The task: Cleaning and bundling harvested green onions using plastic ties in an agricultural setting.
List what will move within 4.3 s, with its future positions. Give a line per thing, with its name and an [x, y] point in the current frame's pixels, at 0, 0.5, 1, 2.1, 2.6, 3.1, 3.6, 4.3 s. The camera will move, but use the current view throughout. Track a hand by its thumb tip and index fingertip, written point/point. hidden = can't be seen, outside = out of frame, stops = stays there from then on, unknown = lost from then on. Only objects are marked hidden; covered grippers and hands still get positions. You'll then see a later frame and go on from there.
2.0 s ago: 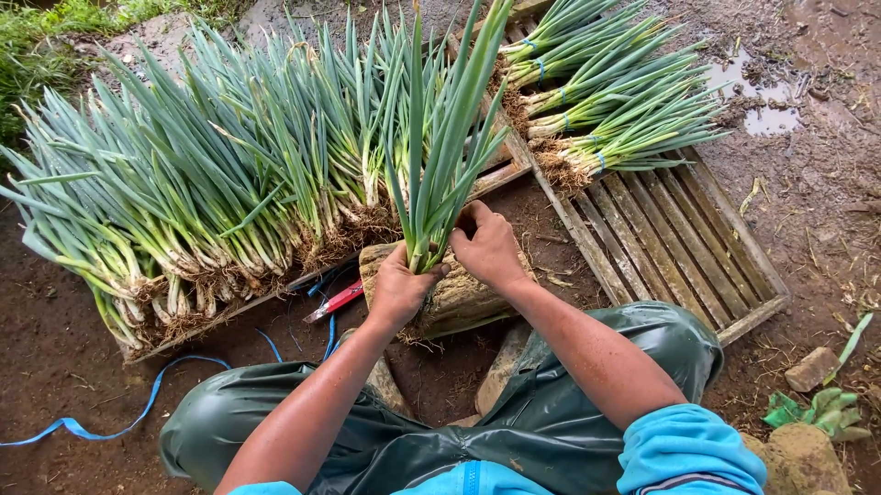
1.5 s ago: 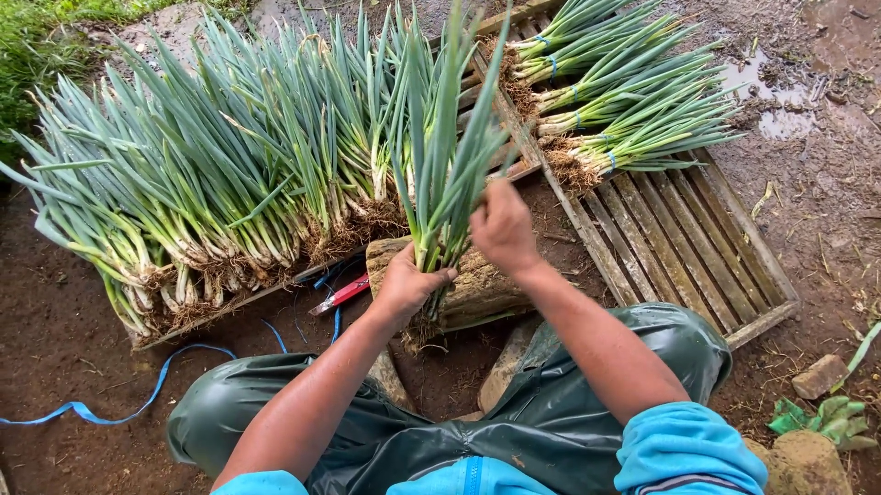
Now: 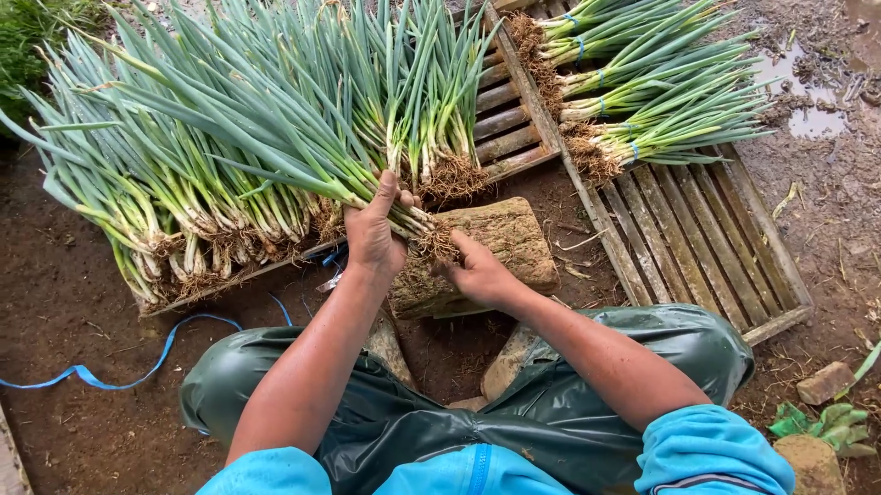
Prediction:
bunch of green onions: [289, 148] [265, 146] [271, 142] [348, 119] [340, 116] [322, 109] [338, 116] [327, 124]
left hand: [385, 173]/[376, 177] [346, 158]/[350, 169] [342, 158]/[353, 169] [411, 182]/[402, 181] [406, 179]/[397, 175] [385, 174]/[383, 171] [405, 186]/[399, 183] [394, 181]/[389, 182]
right hand: [444, 268]/[435, 240] [444, 262]/[442, 264] [435, 289]/[438, 248] [456, 255]/[434, 212] [450, 264]/[455, 264] [458, 286]/[467, 276] [454, 253]/[456, 252] [453, 297]/[456, 292]

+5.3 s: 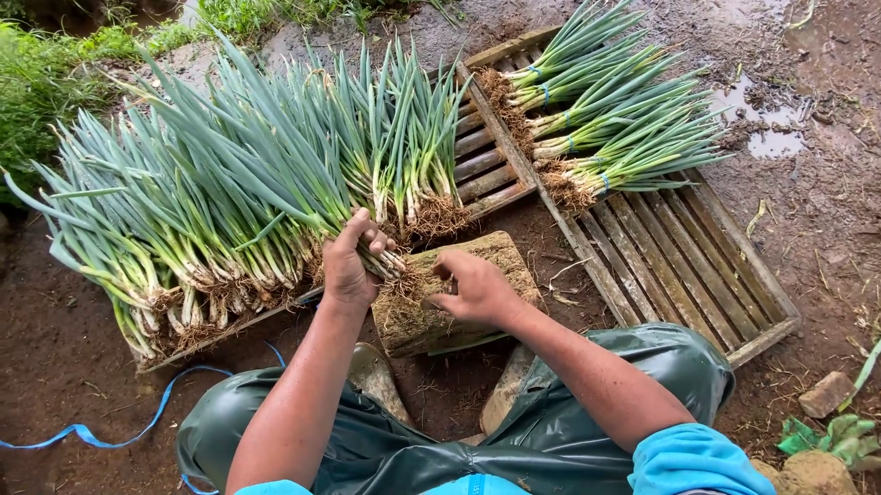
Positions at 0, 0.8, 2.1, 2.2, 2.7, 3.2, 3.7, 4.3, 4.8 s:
bunch of green onions: [286, 176] [292, 180] [288, 182] [287, 181] [265, 174] [253, 189] [298, 208] [194, 195] [179, 186]
left hand: [361, 216]/[356, 220] [367, 216]/[364, 222] [360, 214]/[358, 221] [359, 214]/[357, 221] [334, 206]/[335, 215] [352, 214]/[353, 218] [381, 228]/[397, 228] [306, 199]/[304, 214] [292, 198]/[292, 209]
right hand: [429, 294]/[433, 274] [429, 285]/[427, 278] [428, 291]/[431, 287] [429, 293]/[434, 294] [433, 333]/[436, 330] [420, 291]/[425, 241] [406, 299]/[399, 253] [449, 210]/[451, 203] [411, 205]/[425, 201]

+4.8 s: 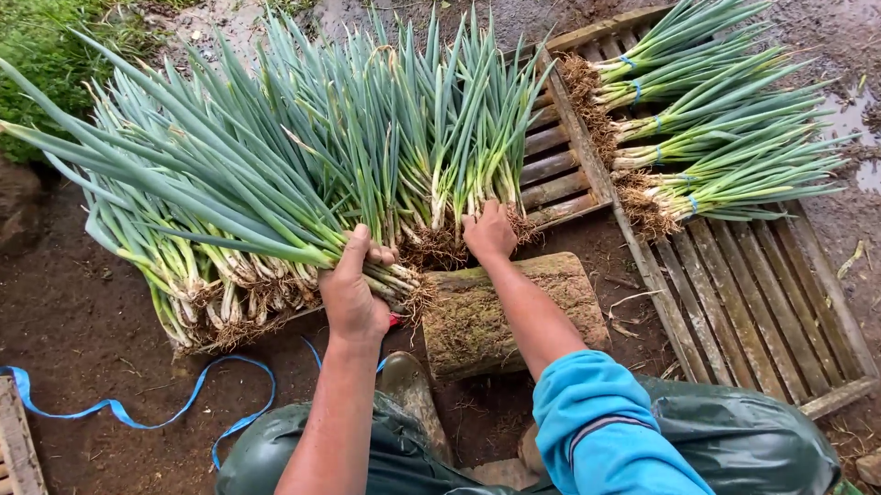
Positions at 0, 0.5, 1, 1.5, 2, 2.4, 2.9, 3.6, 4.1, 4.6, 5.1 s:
bunch of green onions: [241, 209] [256, 205] [259, 210] [272, 204] [283, 203] [295, 199] [334, 198] [396, 205] [408, 196] [363, 204] [340, 203]
single green onion: hidden hidden hidden hidden hidden [491, 158] [477, 172] [475, 188] hidden hidden hidden
left hand: [360, 227]/[358, 240] [372, 234]/[373, 243] [379, 237]/[379, 247] [385, 237]/[383, 248] [390, 238]/[385, 249] [398, 240]/[395, 247] [411, 245]/[413, 251] [438, 249]/[465, 262] [488, 272]/[471, 255] [462, 252]/[446, 246] [449, 254]/[431, 254]
right hand: [468, 216]/[482, 212] [481, 218]/[488, 224] [464, 203]/[469, 207] [461, 212]/[465, 211] [463, 229]/[465, 214] [468, 228]/[472, 210] [478, 238]/[483, 229] [506, 322]/[507, 280] [488, 328]/[481, 294] [492, 326]/[482, 302] [460, 354]/[477, 275]

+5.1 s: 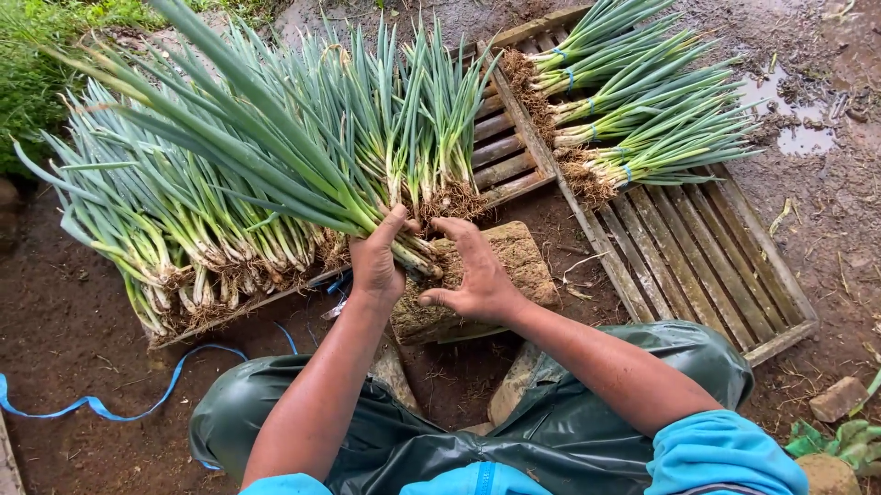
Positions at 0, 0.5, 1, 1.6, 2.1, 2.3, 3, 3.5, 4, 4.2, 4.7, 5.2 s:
bunch of green onions: [296, 168] [263, 162] [159, 185] [174, 178] [267, 161] [303, 162] [304, 166] [316, 163] [278, 156] [287, 169] [294, 152] [99, 206]
single green onion: hidden hidden hidden [415, 125] [450, 105] [434, 130] hidden hidden hidden hidden hidden hidden
left hand: [400, 210]/[385, 212] [359, 201]/[353, 195] [303, 192]/[285, 206] [321, 196]/[302, 203] [374, 200]/[364, 199] [390, 206]/[394, 195] [409, 225]/[395, 212] [417, 232]/[395, 217] [381, 231]/[362, 206] [384, 259]/[373, 223] [389, 229]/[371, 214] [237, 218]/[195, 203]
right hand: [414, 293]/[424, 223] [379, 258]/[371, 214] [402, 196]/[410, 179] [409, 192]/[418, 181] [466, 191]/[463, 172] [468, 247]/[462, 213] [462, 251]/[451, 227] [445, 270]/[439, 259] [481, 305]/[461, 250] [494, 297]/[472, 262] [484, 282]/[473, 267] [445, 247]/[434, 217]

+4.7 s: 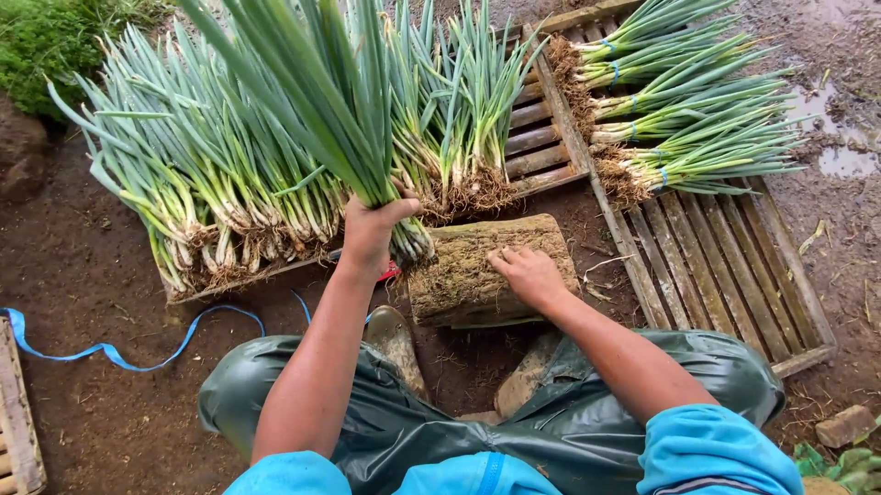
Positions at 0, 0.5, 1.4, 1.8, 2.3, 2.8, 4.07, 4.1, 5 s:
bunch of green onions: [337, 117] [147, 151] [101, 145] [114, 140] [341, 130] [425, 150] [278, 122] [274, 121] [323, 129]
single green onion: hidden hidden hidden hidden hidden hidden [461, 136] [458, 133] [487, 119]
short blue plastic tie: hidden [360, 305] [360, 305] [351, 293] [474, 195] [497, 224] [386, 159] [383, 156] [418, 166]
left hand: [422, 205]/[407, 188] [277, 177]/[237, 159] [237, 171]/[204, 155] [249, 171]/[220, 158] [425, 214]/[408, 192] [480, 246]/[466, 233] [381, 190]/[364, 180] [380, 188]/[363, 178] [415, 187]/[394, 182]
right hand: [504, 271]/[495, 256] [470, 231]/[462, 200] [364, 246]/[362, 250] [367, 221]/[351, 217] [504, 196]/[499, 165] [524, 240]/[524, 210] [454, 197]/[460, 192] [450, 195]/[457, 191] [491, 171]/[495, 163]

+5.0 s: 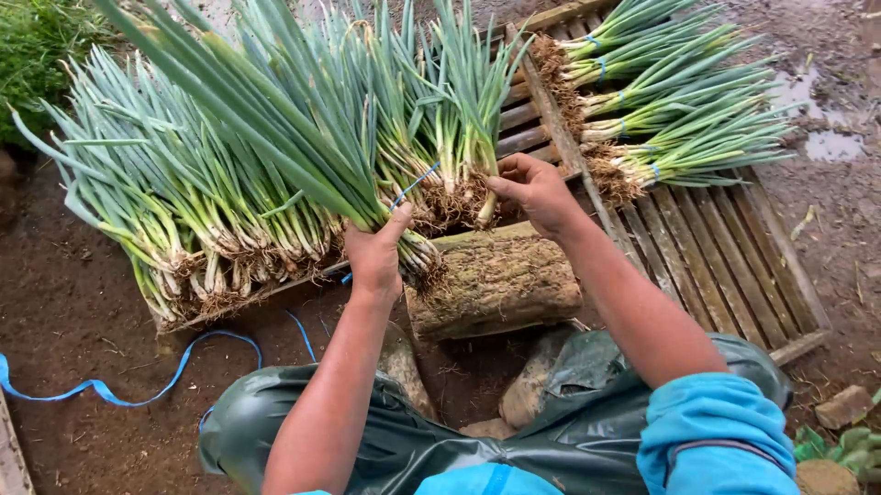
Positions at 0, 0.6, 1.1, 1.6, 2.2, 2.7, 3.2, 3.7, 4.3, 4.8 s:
bunch of green onions: [310, 151] [367, 165] [366, 168] [354, 178] [429, 176] [450, 194] [469, 198] [475, 227] stops
single green onion: [480, 131] [415, 171] hidden hidden hidden hidden hidden hidden hidden hidden
short blue plastic tie: [413, 186] [487, 221] [482, 219] [515, 255] [554, 280] [522, 318] [532, 297] [533, 295] [519, 290] [517, 291]
left hand: [410, 206]/[388, 201] [439, 220]/[425, 219] [426, 222]/[427, 214] [451, 234]/[429, 219] [488, 259]/[471, 238] [470, 280]/[451, 271] [485, 287]/[461, 260] [480, 295]/[467, 277] [453, 294]/[456, 286] [444, 282]/[452, 278]
right hand: [487, 184]/[491, 175] [466, 266]/[461, 245] [455, 264]/[453, 247] [466, 254]/[460, 246] [495, 252]/[494, 250] [478, 300]/[479, 297] [484, 279]/[480, 278] [493, 282]/[493, 279] [487, 281]/[487, 278] [486, 282]/[487, 279]

